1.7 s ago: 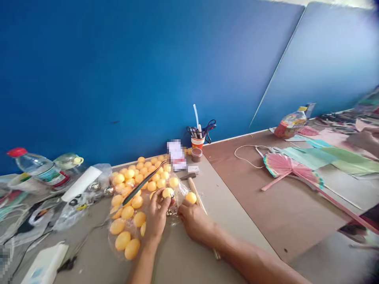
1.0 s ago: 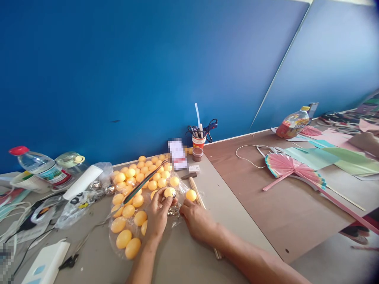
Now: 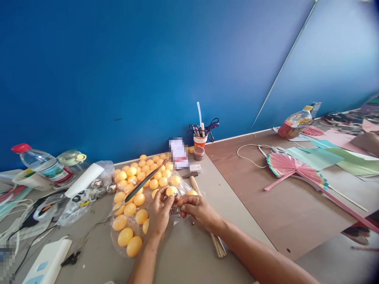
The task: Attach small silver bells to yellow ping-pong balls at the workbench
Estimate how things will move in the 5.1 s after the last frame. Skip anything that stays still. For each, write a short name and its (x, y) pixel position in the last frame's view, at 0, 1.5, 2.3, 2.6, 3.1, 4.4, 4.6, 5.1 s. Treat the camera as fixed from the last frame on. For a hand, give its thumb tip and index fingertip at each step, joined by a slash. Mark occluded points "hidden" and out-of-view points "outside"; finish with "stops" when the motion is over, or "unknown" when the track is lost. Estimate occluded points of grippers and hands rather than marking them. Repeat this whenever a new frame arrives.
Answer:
yellow ping-pong ball with silver bells: (172, 192) (177, 194) stops
left hand: (173, 194)/(170, 188) (178, 197)/(177, 189) (177, 196)/(178, 189) (178, 197)/(179, 190) (180, 197)/(178, 190) (180, 198)/(178, 190) (181, 199)/(178, 190) (179, 197)/(177, 189)
right hand: (181, 207)/(179, 208) (184, 199)/(185, 199) (184, 198)/(186, 200) (185, 197)/(187, 200) (185, 198)/(186, 200) (185, 198)/(187, 200) (184, 198)/(187, 200) (185, 196)/(187, 199)

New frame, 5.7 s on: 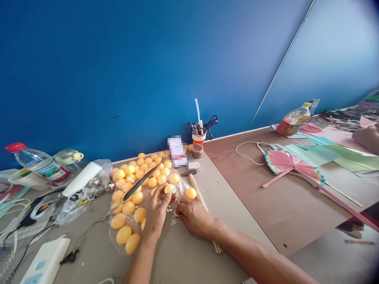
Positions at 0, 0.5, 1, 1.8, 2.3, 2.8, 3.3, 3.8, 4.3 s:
yellow ping-pong ball with silver bells: (170, 189) (170, 189) (169, 189) (174, 191) (176, 193) stops
left hand: (171, 192)/(169, 186) (171, 191)/(169, 185) (168, 190)/(168, 184) (174, 193)/(173, 184) (180, 197)/(176, 185) (181, 198)/(177, 188) stops
right hand: (181, 215)/(178, 218) (184, 213)/(182, 214) (182, 206)/(181, 205) (182, 196)/(184, 196) (182, 198)/(184, 199) (182, 198)/(184, 199) (182, 200)/(183, 200) (183, 200)/(184, 200) (182, 196)/(186, 197)

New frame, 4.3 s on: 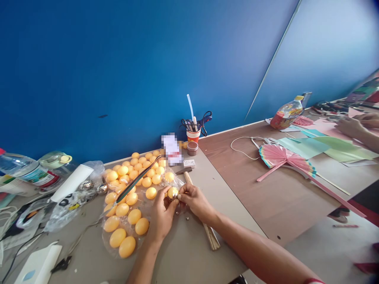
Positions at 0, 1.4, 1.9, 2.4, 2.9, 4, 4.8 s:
yellow ping-pong ball with silver bells: (172, 193) (165, 190) (167, 190) (171, 192) (173, 193) (174, 193) (162, 189)
left hand: (177, 198)/(172, 187) (170, 193)/(165, 186) (172, 194)/(166, 186) (175, 196)/(171, 187) (177, 197)/(173, 187) (177, 199)/(172, 187) (167, 193)/(161, 184)
right hand: (177, 196)/(180, 196) (185, 209)/(174, 213) (180, 193)/(179, 193) (179, 194)/(180, 194) (180, 199)/(179, 198) (181, 194)/(183, 190) (184, 206)/(178, 205)

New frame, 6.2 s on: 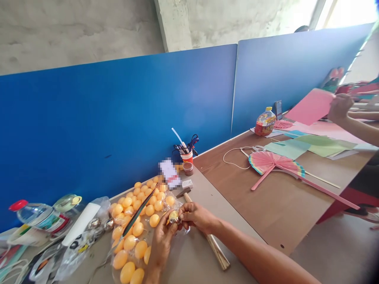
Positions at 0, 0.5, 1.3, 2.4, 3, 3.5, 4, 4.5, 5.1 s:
yellow ping-pong ball with silver bells: (174, 217) (176, 218) (160, 214) (160, 216) (158, 219) (154, 218) (149, 217) (149, 218) (147, 221)
plain yellow ping-pong ball: (181, 211) (181, 211) (181, 211) (181, 211) (181, 211) (174, 244) (168, 280) (175, 228) (165, 220)
hammer with wooden handle: (205, 230) (205, 230) (203, 227) (196, 225) (183, 221) (193, 218) (188, 218) stops
left hand: (175, 222)/(174, 209) (178, 223)/(176, 212) (162, 216)/(158, 208) (162, 214)/(165, 213) (161, 215)/(161, 214) unknown
right hand: (178, 218)/(180, 218) (180, 221)/(181, 219) (188, 210)/(188, 209) (186, 207)/(180, 205) (183, 220)/(180, 222) (187, 215)/(178, 207) outside (181, 235)/(165, 226) (159, 202)/(158, 188)

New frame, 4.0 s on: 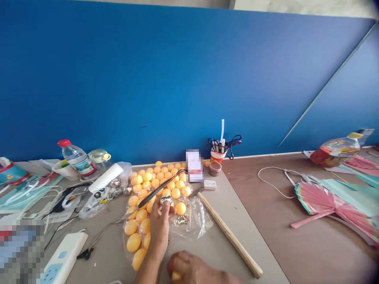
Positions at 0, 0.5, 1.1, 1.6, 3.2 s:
yellow ping-pong ball with silver bells: (166, 201) (168, 203) (165, 205) (169, 205) (177, 208)
plain yellow ping-pong ball: (176, 276) (192, 225) (181, 208) stops
left hand: (167, 200)/(168, 201) (171, 203)/(170, 202) (169, 203)/(168, 200) (172, 204)/(170, 200) (180, 211)/(175, 202)
right hand: outside (194, 234)/(182, 218) (179, 190)/(181, 175) (188, 216)/(183, 203) (182, 212)/(179, 207)

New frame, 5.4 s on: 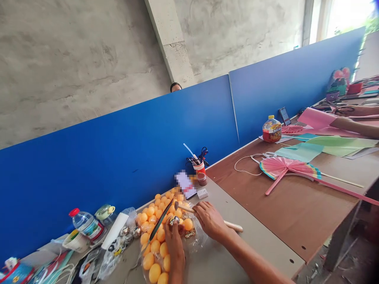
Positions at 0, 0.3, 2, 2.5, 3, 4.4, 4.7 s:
yellow ping-pong ball with silver bells: (174, 222) (173, 224) (175, 221) (176, 221) (179, 218) (185, 216) (186, 217)
hammer with wooden handle: (207, 217) (207, 223) (220, 215) stops
left hand: (174, 220)/(173, 218) (173, 221)/(172, 220) (177, 218)/(172, 215) (180, 218)/(174, 215) (179, 220)/(177, 211) (187, 219)/(180, 211) (187, 219)/(181, 212)
right hand: (195, 212)/(193, 213) (194, 217)/(194, 223) (207, 206)/(203, 206) (195, 233)/(194, 233) (194, 224)/(187, 223) (191, 218)/(192, 218) (190, 220)/(191, 219)

